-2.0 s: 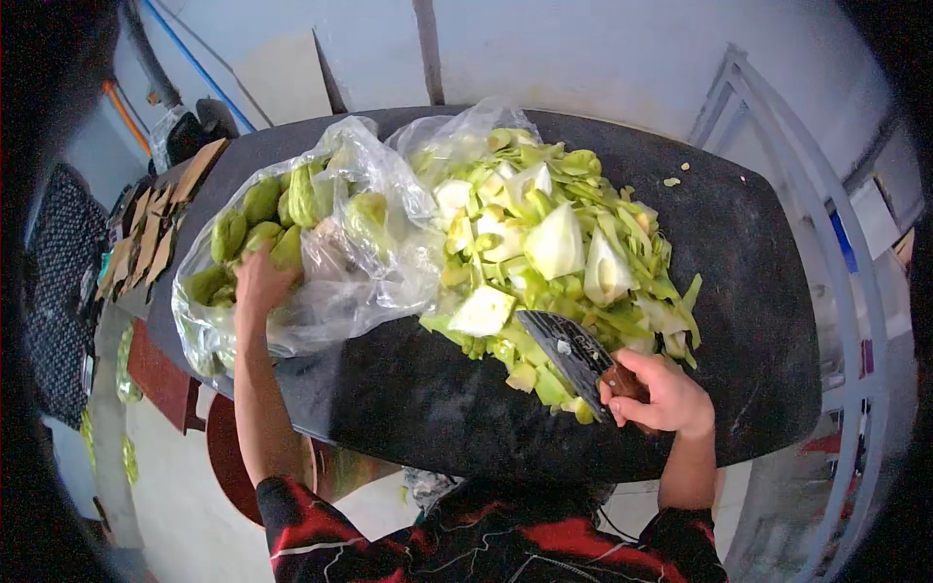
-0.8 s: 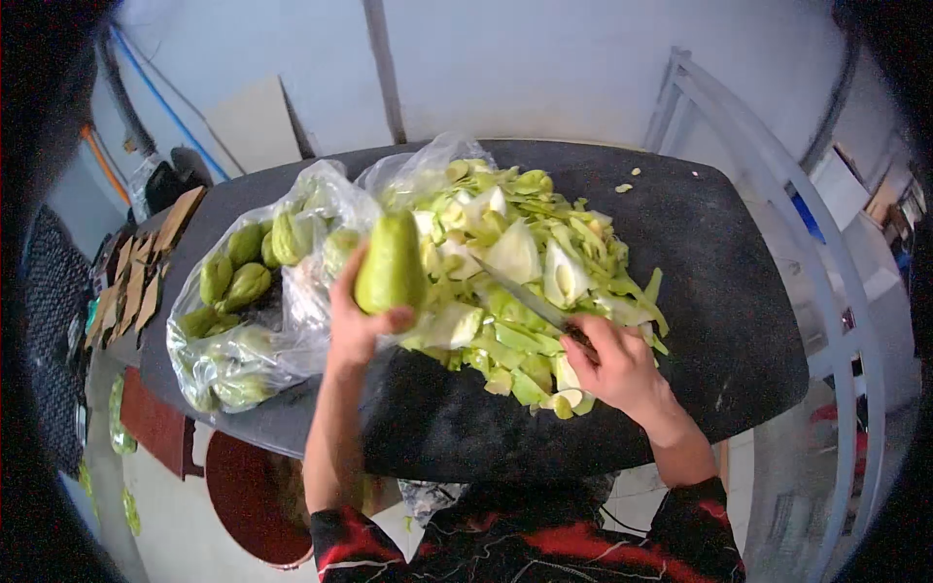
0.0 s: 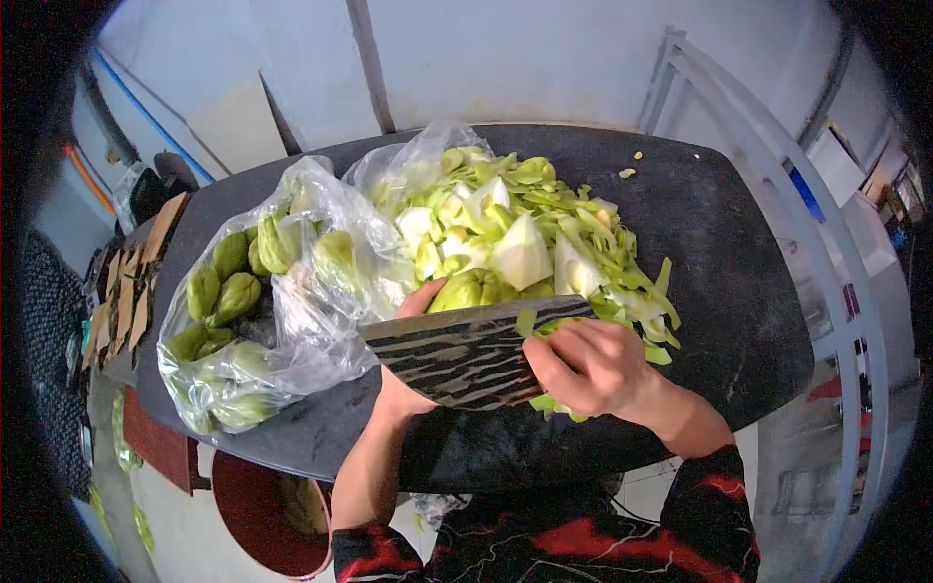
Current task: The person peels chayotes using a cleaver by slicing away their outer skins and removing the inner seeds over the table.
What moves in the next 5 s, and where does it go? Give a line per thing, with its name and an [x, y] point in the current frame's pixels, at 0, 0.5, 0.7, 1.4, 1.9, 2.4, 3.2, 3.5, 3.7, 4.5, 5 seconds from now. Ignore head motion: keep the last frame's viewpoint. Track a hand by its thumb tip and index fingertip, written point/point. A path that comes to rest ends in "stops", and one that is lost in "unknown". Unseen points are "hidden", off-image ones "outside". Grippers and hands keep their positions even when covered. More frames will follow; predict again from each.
striped black cleaver: [478, 354] [527, 288] [531, 286] [513, 317] [466, 378] [443, 398] [533, 283] [515, 291] [498, 341] [483, 335] [532, 266]
large green chayote: [469, 294] [450, 332] [442, 319] [425, 329] [430, 316] [436, 322] [402, 315] [405, 320] [428, 312] [430, 309] [428, 324]
left hand: [478, 362]/[440, 287] [473, 382]/[441, 290] [454, 343]/[435, 289] [406, 337]/[423, 284] [457, 329]/[417, 287] [454, 331]/[413, 293] [357, 331]/[386, 277] [377, 354]/[416, 295] [451, 357]/[433, 293] [454, 335]/[412, 286] [463, 348]/[412, 290]
right hand: [544, 366]/[531, 343] [571, 316]/[574, 301] [572, 319]/[574, 298] [568, 341]/[570, 326] [509, 382]/[527, 375] [493, 396]/[507, 387] [566, 311]/[573, 299] [557, 320]/[565, 312] [543, 347]/[550, 343] [518, 335]/[530, 333] [574, 296]/[577, 284]

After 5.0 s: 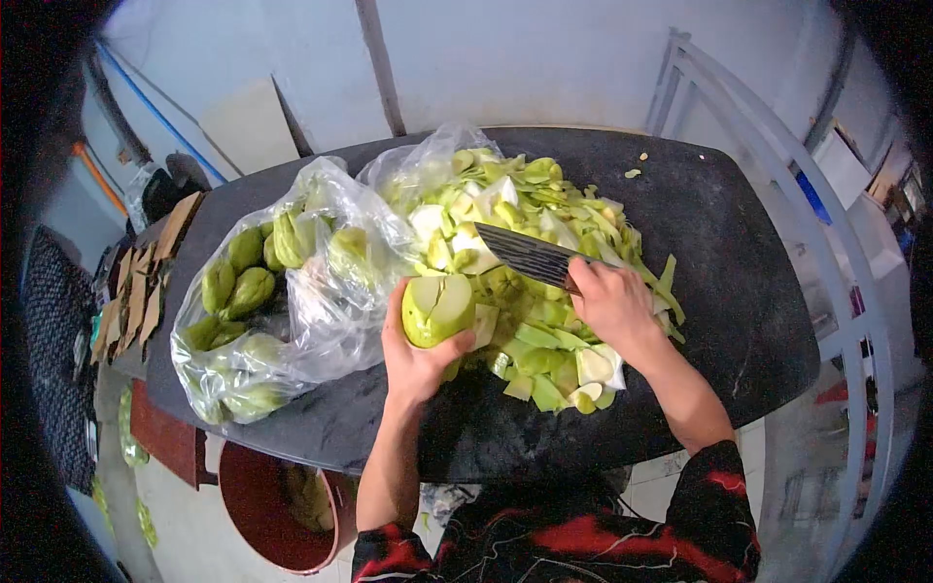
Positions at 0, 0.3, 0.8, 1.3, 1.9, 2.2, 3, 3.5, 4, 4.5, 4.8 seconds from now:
striped black cleaver: [539, 259] [528, 265] [531, 263] [510, 282] [457, 358] [458, 356] [495, 318] [479, 352] [509, 302] [515, 295] [504, 321]
large green chayote: [439, 312] [438, 313] [440, 298] [408, 266] [443, 284] [447, 286] [429, 280] [435, 284] [425, 288] [429, 290] [433, 284]
left hand: [472, 334]/[425, 280] [474, 337]/[411, 276] [469, 308]/[435, 264] [363, 249]/[408, 229] [396, 269]/[452, 256] [400, 273]/[446, 261] [391, 273]/[437, 259] stops
right hand: [579, 288]/[582, 276] [575, 297]/[580, 286] [575, 298]/[584, 285] [550, 318]/[567, 308] [501, 349]/[518, 345] [500, 348]/[517, 344] [538, 327]/[553, 319] [536, 341]/[547, 340] [552, 313]/[563, 309] [559, 311]/[568, 305] [553, 324]/[564, 319]

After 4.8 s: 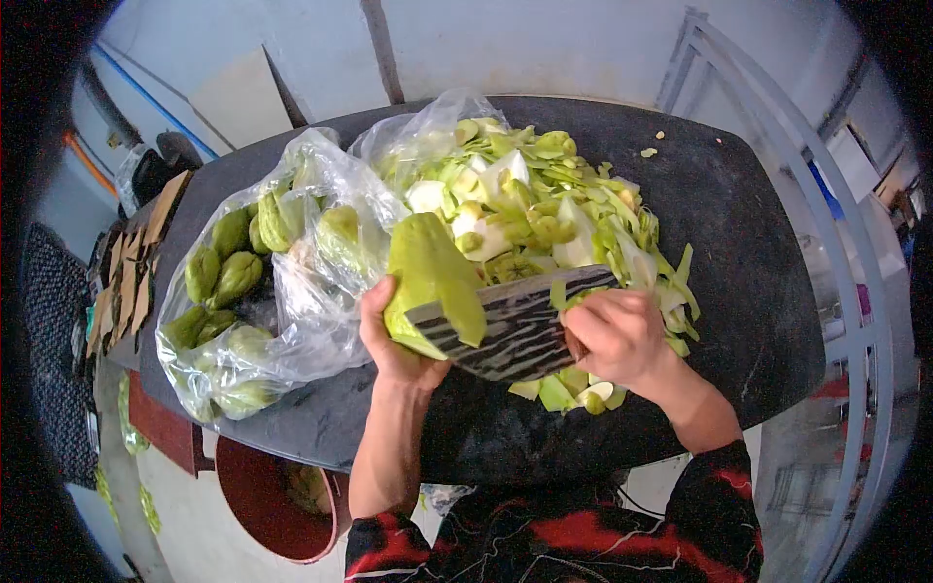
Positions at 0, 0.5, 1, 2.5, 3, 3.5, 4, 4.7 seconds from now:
striped black cleaver: [515, 324] [510, 327] [542, 239] [493, 360] [512, 313] [519, 305] [528, 281] [529, 286]
large green chayote: [433, 281] [449, 275] [471, 307] [442, 284] [427, 288] [427, 291] [452, 316] [451, 308]
left hand: [378, 278]/[434, 247] [402, 288]/[459, 264] [421, 300]/[475, 270] [374, 283]/[442, 247] [372, 283]/[435, 246] [366, 294]/[427, 250] [393, 308]/[452, 261] [389, 309]/[455, 260]
right hand: [569, 329]/[583, 325] [569, 331]/[578, 327] [590, 271]/[599, 264] [553, 350]/[568, 348] [566, 329]/[575, 324] [571, 325]/[578, 319] [576, 306]/[586, 298] [575, 307]/[586, 301]

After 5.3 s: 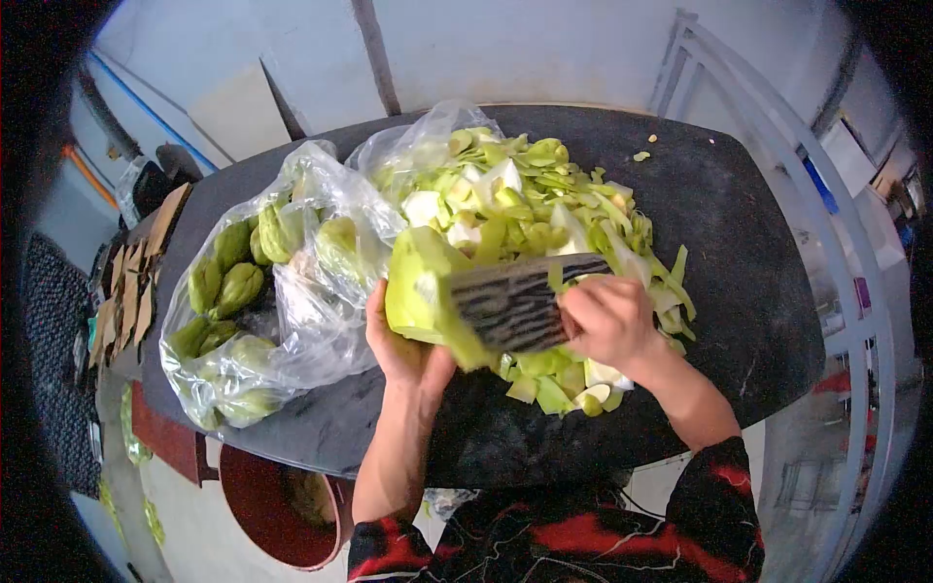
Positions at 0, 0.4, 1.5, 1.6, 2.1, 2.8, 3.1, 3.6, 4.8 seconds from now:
striped black cleaver: [513, 303] [491, 343] [519, 288] [529, 273] [517, 303] [515, 302] [529, 256] [496, 341] [516, 295]
large green chayote: [424, 286] [437, 281] [429, 296] [425, 298] [435, 297] [443, 311] [460, 317] [445, 283] [443, 311]
left hand: [369, 284]/[420, 251] [378, 291]/[444, 255] [373, 296]/[424, 256] [362, 301]/[418, 249] [379, 301]/[436, 256] [384, 313]/[442, 269] [381, 318]/[466, 255] [382, 290]/[447, 251] [366, 318]/[426, 267]
right hand: [563, 313]/[577, 310] [547, 340]/[565, 339] [557, 318]/[568, 315] [573, 299]/[579, 291] [558, 318]/[573, 313] [562, 316]/[579, 315] [571, 283]/[582, 274] [552, 343]/[568, 341] [569, 313]/[582, 306]

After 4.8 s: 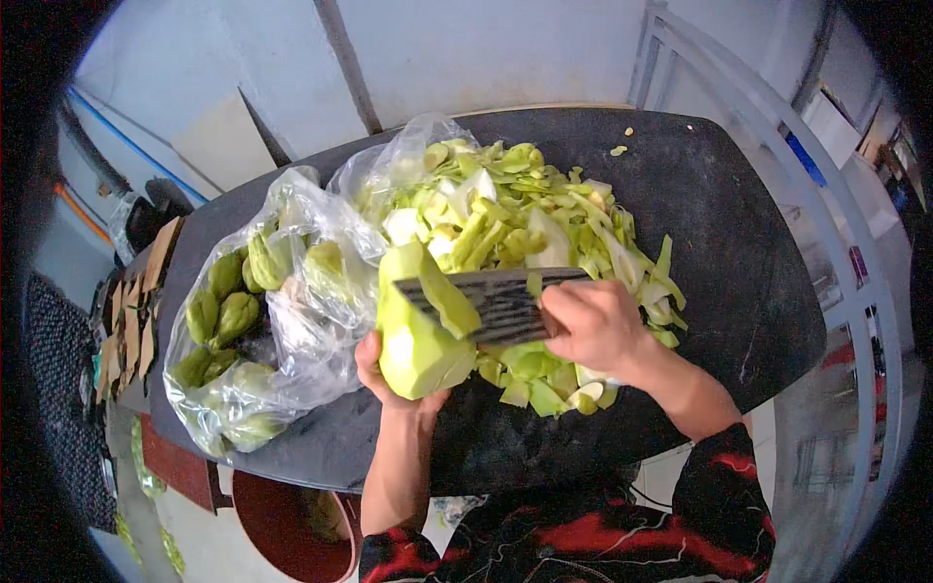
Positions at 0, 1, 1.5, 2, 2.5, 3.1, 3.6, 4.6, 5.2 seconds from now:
striped black cleaver: [494, 303] [470, 355] [497, 293] [497, 287] [502, 264] [468, 368] [478, 334] [491, 307] [466, 368]
large green chayote: [424, 325] [414, 299] [413, 319] [421, 318] [429, 319] [414, 305] [409, 304] [435, 329] [410, 308]
left hand: [352, 338]/[405, 284] [354, 316]/[423, 269] [351, 329]/[403, 280] [359, 331]/[417, 279] [362, 335]/[430, 280] [359, 321]/[423, 274] [358, 329]/[416, 279] [372, 357]/[431, 285] [352, 314]/[424, 271]
right hand: [549, 316]/[560, 308] [527, 344]/[538, 341] [548, 307]/[558, 304] [542, 307]/[553, 297] [544, 296]/[554, 283] [530, 355]/[536, 350] [532, 337]/[545, 333] [543, 317]/[551, 314] [525, 355]/[535, 350]

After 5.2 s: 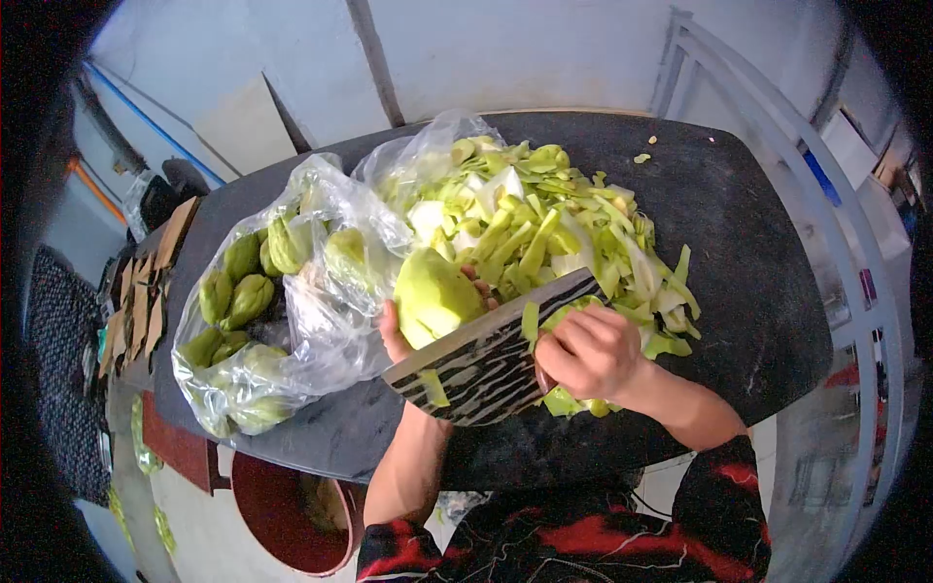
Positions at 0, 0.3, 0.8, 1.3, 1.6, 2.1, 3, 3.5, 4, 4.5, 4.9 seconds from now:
striped black cleaver: [488, 361] [487, 361] [492, 354] [505, 329] [518, 285] [523, 273] [534, 262] [493, 356] [491, 357] [493, 359] [516, 307]
large green chayote: [436, 299] [438, 299] [440, 294] [438, 292] [447, 313] [468, 322] [445, 309] [442, 295] [446, 296] [443, 293] [424, 301]
left hand: [377, 301]/[451, 263] [377, 304]/[460, 266] [384, 307]/[446, 266] [391, 327]/[450, 269] [390, 324]/[448, 272] [419, 353]/[473, 278] [371, 323]/[443, 262] [386, 299]/[454, 261] [390, 301]/[455, 265] [383, 312]/[445, 263] [373, 311]/[424, 262]
right hand: [547, 352]/[558, 347] [547, 350]/[555, 348] [547, 355]/[564, 350] [558, 335]/[572, 331] [562, 312]/[571, 305] [572, 297]/[584, 294] [572, 295]/[582, 283] [550, 347]/[557, 342] [549, 345]/[559, 343] [549, 354]/[565, 350] [561, 320]/[575, 319]

